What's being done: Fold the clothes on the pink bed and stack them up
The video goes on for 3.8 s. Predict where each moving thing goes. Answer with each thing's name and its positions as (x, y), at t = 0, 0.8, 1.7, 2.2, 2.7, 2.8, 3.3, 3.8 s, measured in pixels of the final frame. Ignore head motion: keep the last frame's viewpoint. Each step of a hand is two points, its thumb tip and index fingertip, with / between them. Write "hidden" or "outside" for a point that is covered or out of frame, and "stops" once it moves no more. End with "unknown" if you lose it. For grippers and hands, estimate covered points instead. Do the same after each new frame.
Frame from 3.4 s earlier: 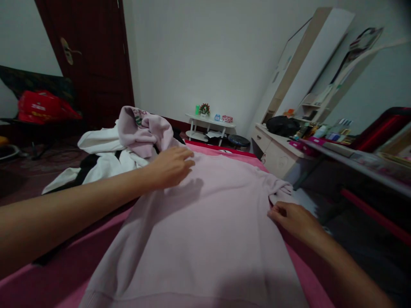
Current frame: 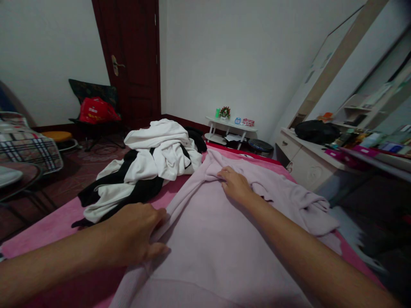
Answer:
light pink sweatshirt: (222, 227) (246, 222) (239, 217) (235, 215) (232, 210) (232, 209) (238, 218) (246, 223)
left hand: (164, 245)/(158, 229) (254, 281)/(234, 280) (223, 182)/(219, 173) (229, 195)/(230, 195) (221, 183)/(226, 172) (214, 181)/(214, 171) (229, 196)/(227, 183) (229, 196)/(227, 183)
right hand: (225, 182)/(218, 176) (243, 182)/(235, 176) unknown

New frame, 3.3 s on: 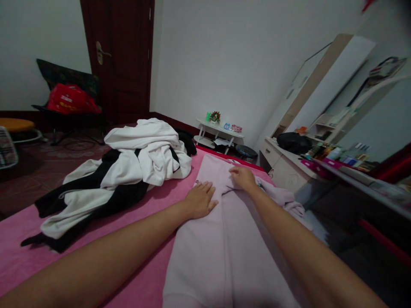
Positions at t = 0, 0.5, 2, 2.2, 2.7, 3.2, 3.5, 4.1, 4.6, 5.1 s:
light pink sweatshirt: (225, 224) (232, 228) hidden (223, 234) (233, 197) (232, 218) (233, 221) (237, 236) (235, 228) (252, 239)
left hand: (217, 202)/(215, 188) (217, 201)/(216, 188) (218, 200)/(218, 187) (210, 181)/(208, 171) (208, 179)/(207, 165) (206, 168)/(209, 162) (217, 179)/(215, 171) (234, 219)/(227, 195) (233, 218)/(228, 196) (234, 213)/(241, 209)
right hand: (233, 174)/(230, 172) (262, 197)/(265, 179) unknown

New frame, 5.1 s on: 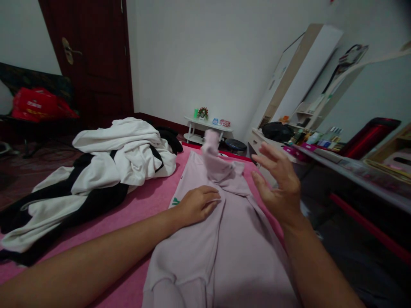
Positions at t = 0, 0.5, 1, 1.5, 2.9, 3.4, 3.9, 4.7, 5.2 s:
light pink sweatshirt: (222, 222) (214, 216) (215, 218) (202, 213) (201, 220) (203, 192) (203, 190) (196, 227) (196, 227)
left hand: (215, 203)/(223, 198) (189, 181)/(195, 165) (197, 159)/(195, 156) (190, 117)/(193, 118) unknown
right hand: (255, 172)/(252, 159) (262, 234)/(261, 212) (271, 252)/(255, 240) (235, 244)/(241, 245) (212, 173)/(210, 171) (224, 170)/(220, 177) (223, 166)/(228, 158) (219, 182)/(218, 175) (226, 244)/(211, 229)

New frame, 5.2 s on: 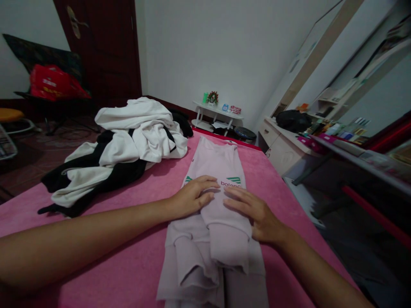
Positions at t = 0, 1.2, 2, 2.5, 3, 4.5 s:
light pink sweatshirt: (215, 208) (215, 208) (215, 208) (216, 193) (239, 143) (219, 157)
left hand: (215, 196)/(224, 189) (230, 186)/(231, 168) (191, 196)/(209, 194) (185, 233)/(210, 227) (213, 123)/(213, 131) (222, 151)/(221, 147)
right hand: (237, 219)/(225, 205) (224, 157)/(226, 151) (241, 187)/(233, 174) (238, 235)/(225, 213) (258, 142)/(255, 141) (223, 145)/(223, 142)

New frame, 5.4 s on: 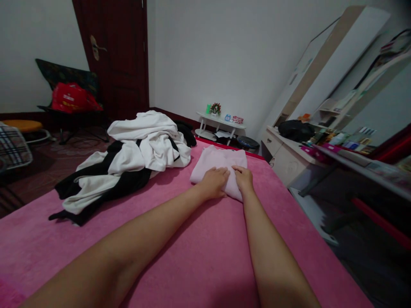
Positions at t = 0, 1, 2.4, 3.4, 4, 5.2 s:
light pink sweatshirt: (220, 167) (220, 167) (220, 167) (222, 162) (235, 146) (251, 155)
left hand: (227, 196)/(232, 173) (196, 165)/(200, 162) (197, 165)/(200, 163) (197, 167)/(201, 161) (197, 166)/(200, 158) (203, 169)/(205, 168)
right hand: (238, 172)/(233, 166) (218, 190)/(214, 167) (218, 190)/(214, 167) (220, 178)/(220, 163) (245, 140)/(246, 139) unknown

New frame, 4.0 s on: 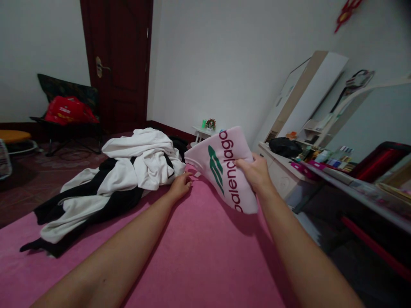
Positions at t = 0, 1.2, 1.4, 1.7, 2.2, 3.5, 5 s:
light pink sweatshirt: (226, 169) (243, 172) (244, 172) (244, 172) (250, 172) (246, 174) (246, 174)
white sweatshirt: (144, 157) (144, 157) (144, 157) (144, 157) (144, 157) (144, 157) (232, 180)
left hand: (191, 183)/(194, 175) (196, 185)/(199, 185) (196, 186)/(199, 185) (197, 185)/(199, 185) (197, 185)/(200, 185) (177, 147)/(175, 134) (218, 166)/(228, 159)

